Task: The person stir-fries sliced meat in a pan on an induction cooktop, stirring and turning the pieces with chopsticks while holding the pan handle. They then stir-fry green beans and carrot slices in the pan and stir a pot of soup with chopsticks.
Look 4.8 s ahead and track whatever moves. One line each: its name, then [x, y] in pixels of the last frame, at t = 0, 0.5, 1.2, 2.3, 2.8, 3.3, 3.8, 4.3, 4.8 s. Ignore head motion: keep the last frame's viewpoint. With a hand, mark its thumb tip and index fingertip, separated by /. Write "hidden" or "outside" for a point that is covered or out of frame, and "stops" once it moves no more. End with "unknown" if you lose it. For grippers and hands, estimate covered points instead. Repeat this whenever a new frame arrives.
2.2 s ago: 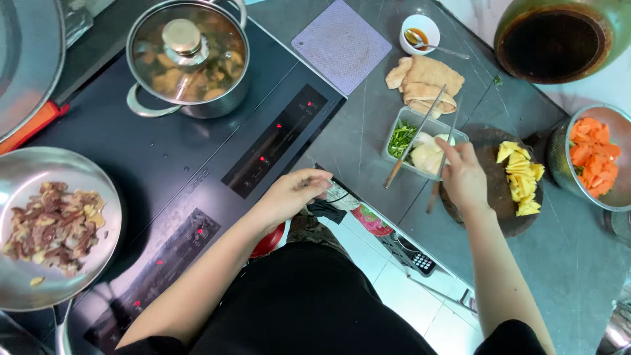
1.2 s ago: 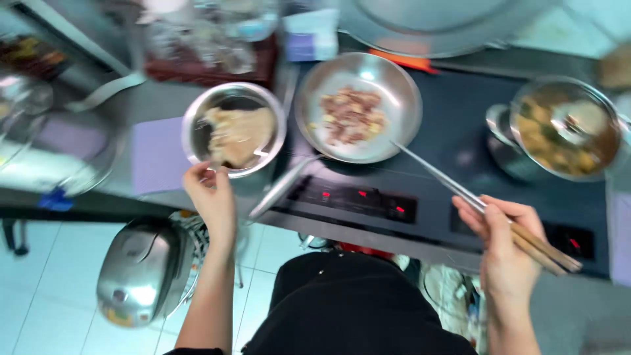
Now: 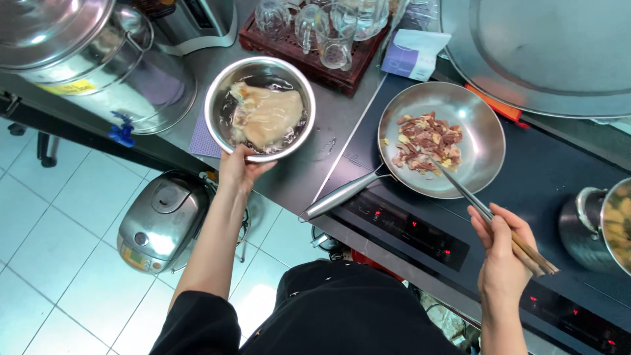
pair of long metal chopsticks with wooden grips: [491, 216] [443, 209] [522, 213] [548, 239] [539, 233] [537, 226] [507, 211] [449, 193] [451, 176]
steel bowl with pale meat in water: [260, 108] [251, 112] [227, 96] stops
stainless steel frying pan: [442, 140] [442, 140] [442, 140] [442, 140] [442, 140] [442, 140] [442, 140] [424, 133] [421, 141]
sliced meat with garlic: [428, 143] [428, 143] [460, 153] [466, 128] [466, 128] [466, 128] [466, 128] [420, 131] [412, 124]
left hand: [250, 151]/[242, 141] [248, 153]/[244, 153] [413, 261]/[430, 237] [393, 202]/[399, 191] [392, 200]/[395, 189] [387, 199]/[391, 191] [350, 201]/[354, 188] [326, 194]/[329, 173] [318, 190]/[319, 173]
right hand: [500, 216]/[493, 209] [440, 209]/[440, 200] [532, 217]/[527, 211] [567, 250]/[564, 244] [561, 247]/[555, 239] [559, 241]/[553, 233] [531, 221]/[522, 210] [445, 180]/[445, 177] [447, 170]/[451, 165]

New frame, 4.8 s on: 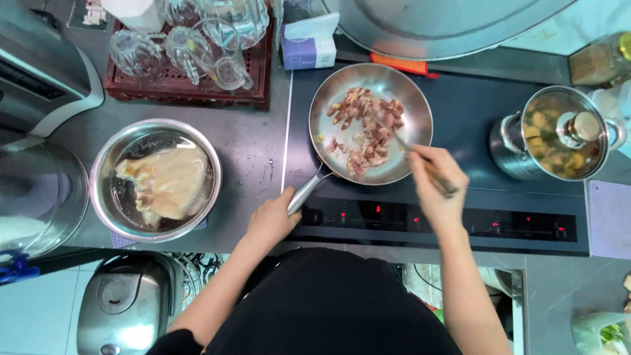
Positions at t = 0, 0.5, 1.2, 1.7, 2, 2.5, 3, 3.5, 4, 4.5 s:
pair of long metal chopsticks with wooden grips: [419, 160] [424, 193] [394, 188] [407, 133] [405, 190] [426, 188] [423, 172] [437, 160] [411, 168] [376, 173]
stainless steel frying pan: [371, 124] [378, 125] [390, 123] [389, 125] [392, 122] [389, 120] [388, 119] [388, 120] [393, 114] [389, 110]
sliced meat with garlic: [366, 126] [370, 135] [381, 128] [373, 132] [384, 132] [377, 129] [376, 129] [371, 127] [382, 120] [376, 115]
right hand: [414, 156]/[415, 149] [414, 196]/[410, 188] [383, 184]/[380, 173] [410, 129]/[412, 120] [391, 186]/[388, 178] [424, 178]/[421, 170] [424, 166]/[416, 160] [432, 153]/[432, 145] [401, 164]/[398, 156] [382, 174]/[378, 163]

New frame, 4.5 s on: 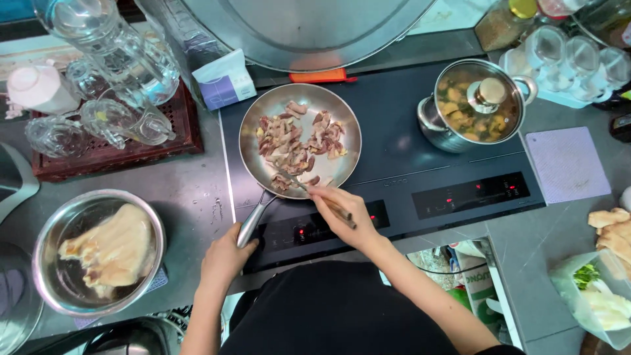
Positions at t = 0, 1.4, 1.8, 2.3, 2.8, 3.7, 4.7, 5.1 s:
pair of long metal chopsticks with wooden grips: [315, 196] [326, 204] [370, 183] [384, 172] [363, 202] [362, 167] [336, 184] [339, 187]
stainless steel frying pan: [300, 141] [312, 145] stops
sliced meat with garlic: [297, 144] [298, 158] [303, 157] [307, 153] [310, 152] [303, 157] stops
right hand: [321, 196]/[315, 186] [323, 206]/[318, 195] [360, 179]/[358, 167] [388, 170]/[382, 163] [348, 200]/[343, 188] [357, 161]/[356, 152] [337, 181]/[337, 178] [341, 185]/[340, 183]

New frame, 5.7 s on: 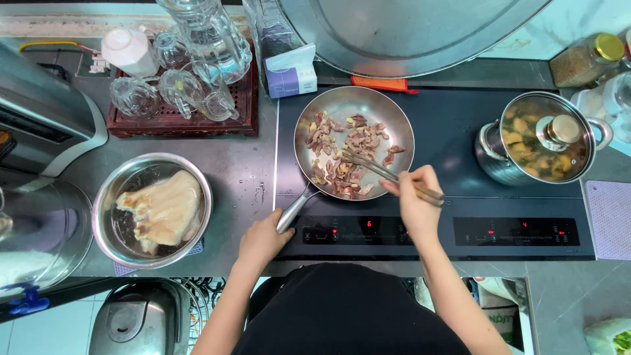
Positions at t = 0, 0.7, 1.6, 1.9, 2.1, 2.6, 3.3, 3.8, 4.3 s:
pair of long metal chopsticks with wooden grips: [393, 178] [388, 167] [441, 174] [395, 193] [399, 207] [406, 195] [407, 186] [447, 186] [399, 190]
right hand: [403, 172]/[405, 180] [392, 161]/[394, 171] [425, 160]/[423, 159] [386, 187]/[385, 177] [392, 204]/[390, 195] [404, 195]/[401, 184] [405, 185]/[401, 176] [440, 181]/[437, 175] [398, 190]/[395, 182]

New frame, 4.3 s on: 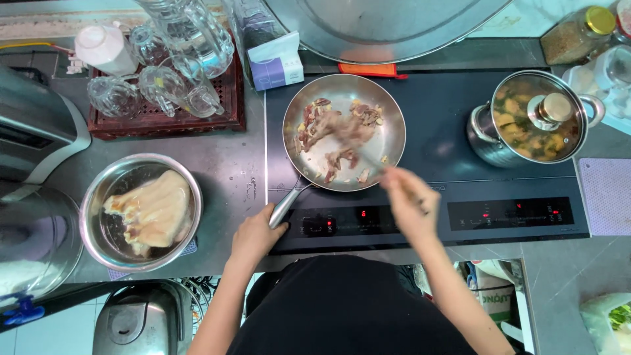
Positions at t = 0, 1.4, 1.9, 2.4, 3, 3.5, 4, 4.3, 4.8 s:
pair of long metal chopsticks with wooden grips: [390, 177] [414, 185] [396, 196] [388, 167] [351, 187] [388, 173] [409, 157] [396, 206] [394, 175]
sliced meat with garlic: [338, 134] [339, 128] [339, 135] [342, 141] [335, 143] [333, 145] [334, 143] [330, 146] [332, 140]
left hand: [286, 227]/[276, 211] [371, 238]/[380, 215] [293, 226]/[283, 192] [270, 225]/[264, 199] stops
right hand: [390, 177]/[386, 169] [426, 185]/[419, 177] [388, 187]/[386, 174] [386, 164]/[384, 152] [353, 186]/[346, 178] [382, 168]/[378, 155] [419, 164]/[415, 155] [392, 199]/[383, 190] [390, 163]/[387, 153]

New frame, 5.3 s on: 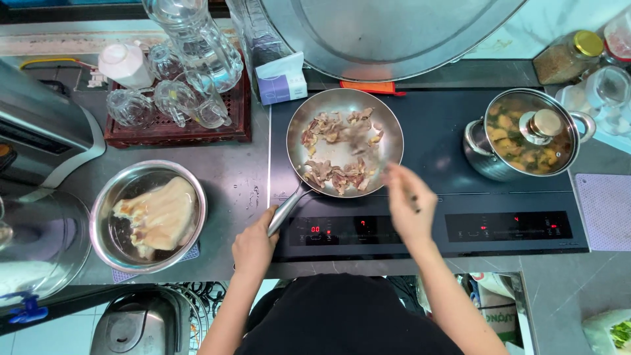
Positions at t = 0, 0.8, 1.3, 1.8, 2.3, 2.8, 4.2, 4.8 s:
pair of long metal chopsticks with wooden grips: [402, 185] [419, 184] [389, 196] [379, 201] [411, 190] [387, 190] [377, 200] [358, 208]
right hand: [388, 178]/[385, 169] [413, 179]/[410, 171] [390, 199]/[382, 191] [384, 195]/[377, 195] [403, 183]/[402, 174] [377, 187]/[374, 177] [379, 200]/[373, 192] [352, 202]/[347, 194]

